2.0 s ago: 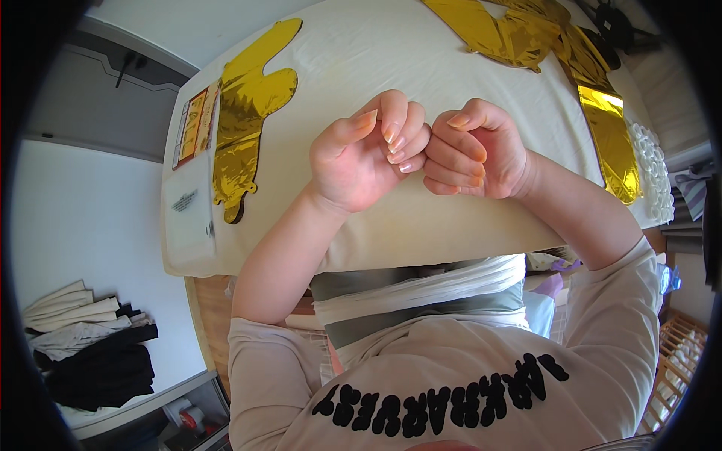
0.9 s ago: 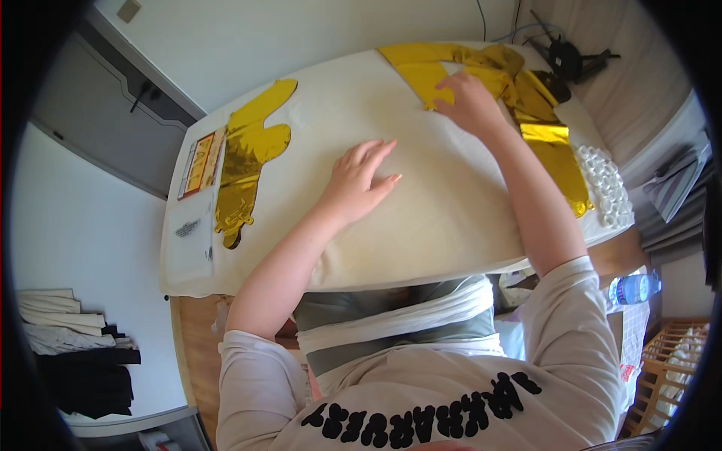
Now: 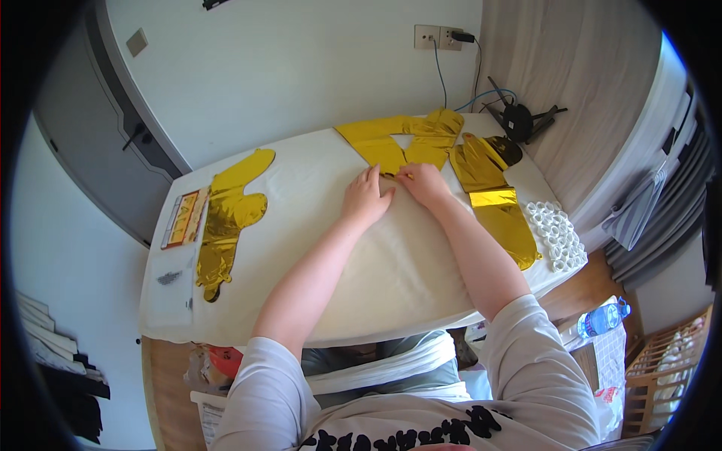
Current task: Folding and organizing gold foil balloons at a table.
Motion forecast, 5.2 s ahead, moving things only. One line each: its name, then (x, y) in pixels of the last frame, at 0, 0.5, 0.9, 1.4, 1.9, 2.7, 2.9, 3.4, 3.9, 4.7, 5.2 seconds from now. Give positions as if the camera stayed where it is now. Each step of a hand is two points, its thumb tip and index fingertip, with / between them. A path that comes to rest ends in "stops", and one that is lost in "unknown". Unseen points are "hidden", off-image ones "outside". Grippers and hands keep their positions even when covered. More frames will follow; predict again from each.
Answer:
gold foil letter A balloon: (404, 135) (385, 135) (384, 135) (386, 139) (378, 140) (387, 136) (386, 137) (390, 138) (384, 139) (384, 128) (388, 98)
left hand: (393, 186)/(378, 159) (398, 190)/(385, 160) (380, 170)/(371, 153) (396, 187)/(383, 168) (401, 198)/(392, 179) (402, 196)/(384, 167) (407, 196)/(389, 165) (408, 199)/(393, 165) (406, 194)/(390, 172) (410, 194)/(396, 174) (412, 195)/(398, 174)
right hand: (401, 174)/(400, 174) (418, 148)/(417, 145) (408, 157)/(404, 153) (413, 160)/(409, 156) (415, 170)/(410, 166) (416, 170)/(420, 168) (411, 171)/(415, 168) (411, 173)/(416, 170) (417, 161)/(421, 159) (431, 84)/(435, 82) (435, 40)/(440, 38)

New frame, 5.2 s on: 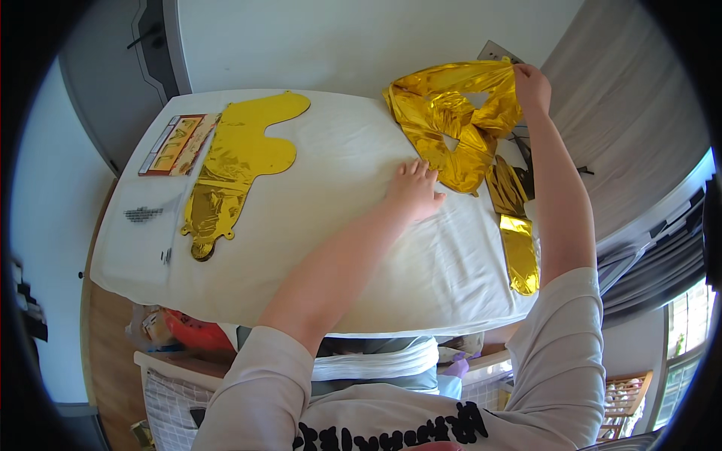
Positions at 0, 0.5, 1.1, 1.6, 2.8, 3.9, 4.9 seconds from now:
gold foil letter A balloon: (457, 96) (500, 81) (569, 114) (647, 232) outside (373, 322) (305, 254)
left hand: (441, 195)/(430, 169) (441, 195)/(431, 169) (439, 196)/(431, 171) (435, 193)/(427, 168) outside (281, 260)/(268, 217) unknown
right hand: (516, 66)/(518, 66) (546, 59)/(547, 60) (627, 90)/(627, 92) (629, 282)/(632, 270) unknown

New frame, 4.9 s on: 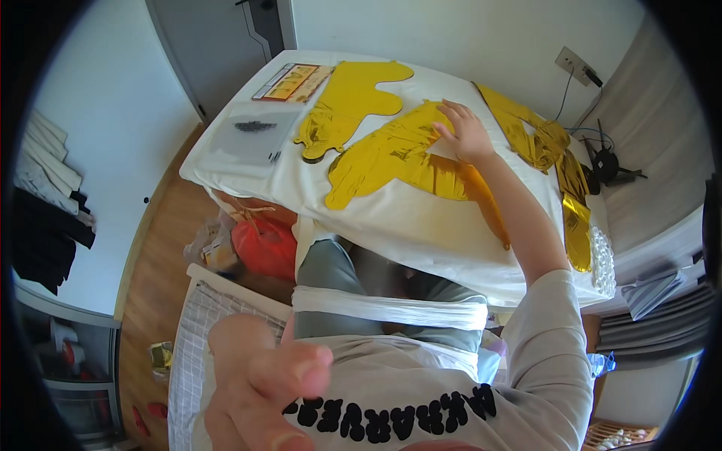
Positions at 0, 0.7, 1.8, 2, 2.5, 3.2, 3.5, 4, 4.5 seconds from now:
gold foil letter A balloon: (417, 163) (440, 133) stops
gold foil letter F balloon: (347, 101) (356, 100) (489, 49) (484, 57) (475, 160) (462, 164) stops
left hand: (223, 409)/(218, 386) (324, 153)/(303, 131) (342, 166)/(326, 150) (343, 163)/(325, 146) (339, 163)/(321, 142) (322, 160)/(315, 138) (320, 159)/(314, 138) (318, 161)/(312, 140) (400, 157)/(403, 144)
right hand: (437, 123)/(441, 107) (322, 148)/(324, 149) (540, 58)/(529, 53) (517, 73)/(511, 79) (466, 231)/(464, 219) (452, 240)/(448, 236) (450, 239)/(445, 235) (463, 242)/(459, 235) (578, 263)/(578, 255)

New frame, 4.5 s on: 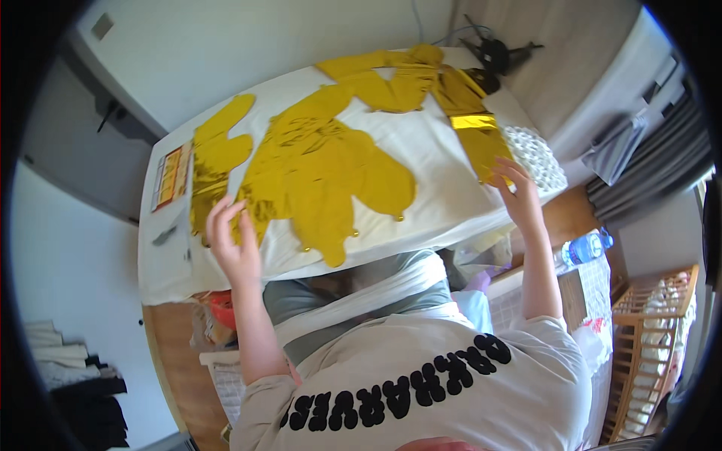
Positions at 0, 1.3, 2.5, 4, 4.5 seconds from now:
gold foil letter L balloon: (473, 122) (480, 121) (481, 123) (484, 75) (555, 4)
left hand: (249, 213)/(245, 202) (478, 153)/(470, 151) (472, 143)/(465, 144) (486, 185)/(475, 141) (497, 117)/(482, 108)
right hand: (496, 178)/(492, 170) (489, 181)/(492, 150) (490, 181)/(493, 170) (501, 43)/(502, 39) (579, 3)/outside

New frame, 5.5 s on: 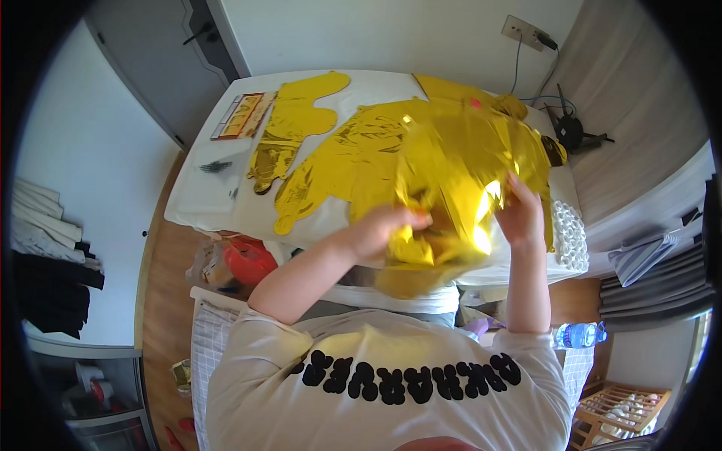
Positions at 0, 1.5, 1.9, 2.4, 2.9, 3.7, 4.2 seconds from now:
gold foil letter L balloon: (457, 186) (383, 178) stops
left hand: (419, 215)/(439, 217) (379, 150)/(372, 123) (382, 158)/(380, 129) (375, 162)/(377, 134) (378, 164)/(375, 133) (363, 146)/(365, 128) (362, 144)/(369, 132)
right hand: (509, 176)/(498, 164) (420, 195)/(421, 179) stops

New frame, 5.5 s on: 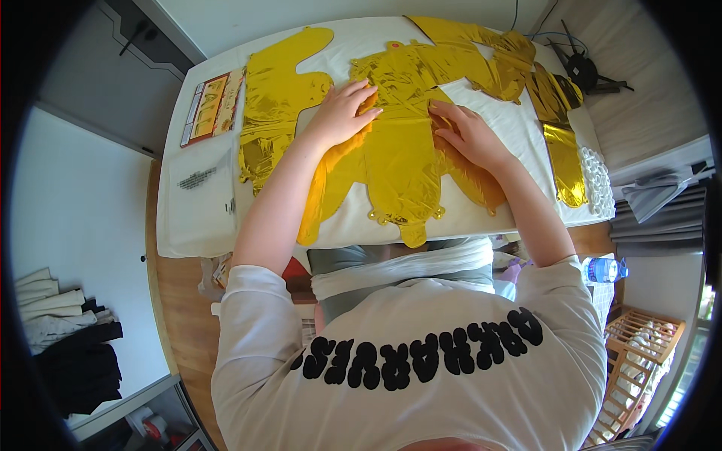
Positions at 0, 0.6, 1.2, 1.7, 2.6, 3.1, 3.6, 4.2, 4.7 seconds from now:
right hand: (440, 129)/(435, 104) (440, 133)/(435, 106) (441, 135)/(434, 109) (440, 140)/(433, 118) (439, 144)/(433, 123) stops

